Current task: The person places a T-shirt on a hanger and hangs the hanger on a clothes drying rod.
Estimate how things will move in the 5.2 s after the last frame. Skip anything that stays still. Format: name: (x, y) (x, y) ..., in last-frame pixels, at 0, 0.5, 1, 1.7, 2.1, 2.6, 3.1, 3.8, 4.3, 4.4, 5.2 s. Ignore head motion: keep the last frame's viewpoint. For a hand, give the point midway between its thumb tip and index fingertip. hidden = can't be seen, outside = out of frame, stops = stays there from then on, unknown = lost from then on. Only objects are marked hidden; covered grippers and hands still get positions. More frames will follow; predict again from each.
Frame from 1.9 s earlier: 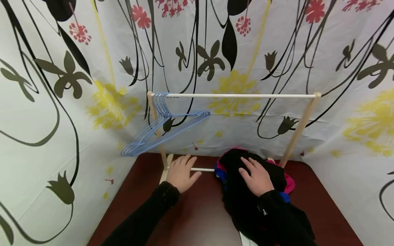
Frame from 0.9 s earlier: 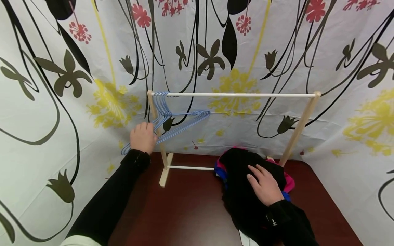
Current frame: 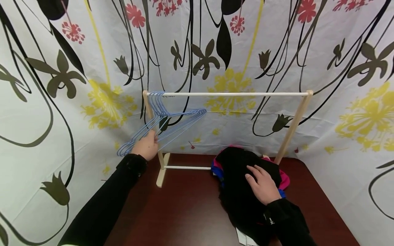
light blue wire hanger: (171, 124) (174, 125) (177, 123) (191, 138) (202, 154) (206, 159) (206, 160) (203, 159) stops
left hand: (158, 140) (163, 145) (168, 145) (181, 162) (190, 175) (195, 183) (195, 184) (193, 184) (192, 186) stops
right hand: (251, 171) (252, 173) (257, 176) (259, 179) (256, 180) (255, 179) (252, 160) (223, 156) (221, 160) (221, 160) (233, 151)

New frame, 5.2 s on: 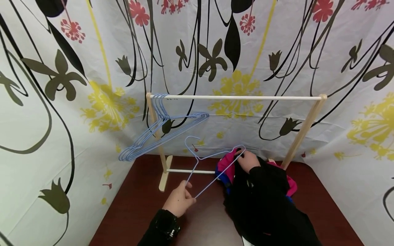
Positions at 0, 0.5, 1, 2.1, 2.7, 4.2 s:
light blue wire hanger: (206, 166) (213, 166) (217, 167) (223, 164) (226, 165) (246, 166)
black T-shirt: (249, 189) (256, 192) (255, 193) (254, 194) (253, 193) (254, 199)
left hand: (195, 194) (201, 194) (204, 190) (208, 185) (211, 186) (215, 178)
right hand: (239, 156) (260, 147) (252, 149) (249, 152) (241, 155) (248, 155)

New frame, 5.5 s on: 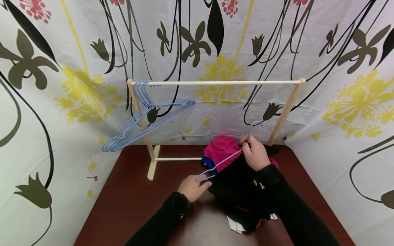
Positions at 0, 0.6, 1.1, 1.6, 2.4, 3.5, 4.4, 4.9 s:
light blue wire hanger: (244, 154) (248, 154) (249, 155) (244, 158) (234, 160) (241, 160) (242, 155) (254, 159)
black T-shirt: (241, 181) (243, 182) (244, 183) (240, 187) (235, 190) (240, 183) (242, 181) (247, 186)
left hand: (212, 185) (205, 187) (208, 178) (219, 173) (226, 169) (223, 176) (225, 172) (245, 183)
right hand: (246, 143) (251, 144) (252, 146) (245, 148) (233, 152) (260, 153) (261, 145) (253, 146)

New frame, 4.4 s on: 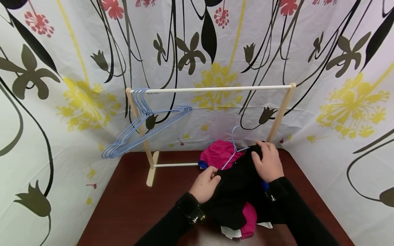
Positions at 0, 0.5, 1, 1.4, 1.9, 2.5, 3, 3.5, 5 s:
light blue wire hanger: (238, 157) (249, 161) (255, 156) (263, 141) (273, 122) (277, 120) (276, 124) stops
black T-shirt: (239, 183) (244, 188) (248, 178) (254, 165) (263, 152) (267, 150) (267, 153) (262, 162) (262, 162)
left hand: (222, 175) (241, 185) (252, 191) (264, 175) (274, 151) (280, 147) (272, 160) (252, 168) (173, 169)
right hand: (256, 148) (248, 149) (256, 136) (266, 119) (275, 114) (277, 118) (283, 124) (259, 130) (232, 175)

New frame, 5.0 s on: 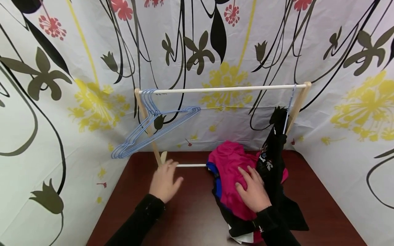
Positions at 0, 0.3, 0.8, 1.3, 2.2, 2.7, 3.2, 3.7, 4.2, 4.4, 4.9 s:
light blue wire hanger: hidden hidden hidden (162, 122) (168, 125) (167, 122) (171, 131) (193, 146) (203, 153) stops
left hand: (181, 170) (157, 143) (138, 130) (142, 137) (157, 145) (156, 142) (167, 152) (184, 170) (194, 178) stops
right hand: (241, 177) (243, 177) (245, 177) (246, 178) (248, 179) (249, 180) (247, 181) (246, 178) (225, 168) (218, 166) (211, 159)

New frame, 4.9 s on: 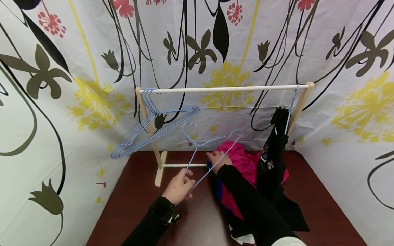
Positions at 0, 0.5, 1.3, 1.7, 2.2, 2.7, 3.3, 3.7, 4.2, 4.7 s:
light blue wire hanger: (204, 154) (205, 156) (202, 159) (206, 161) (209, 161) (211, 163) (211, 166) (213, 165) (218, 164) (221, 163)
pink T-shirt: (239, 171) (241, 173) (239, 186) (239, 187) (239, 187) (239, 188) (237, 189) (239, 189) (239, 191) (240, 193)
left hand: (195, 178) (195, 181) (190, 184) (191, 188) (195, 188) (197, 188) (198, 190) (201, 189) (204, 187) (209, 186)
right hand: (212, 159) (224, 156) (243, 143) (246, 141) (240, 140) (238, 144) (233, 150) (229, 152) (224, 155) (224, 155)

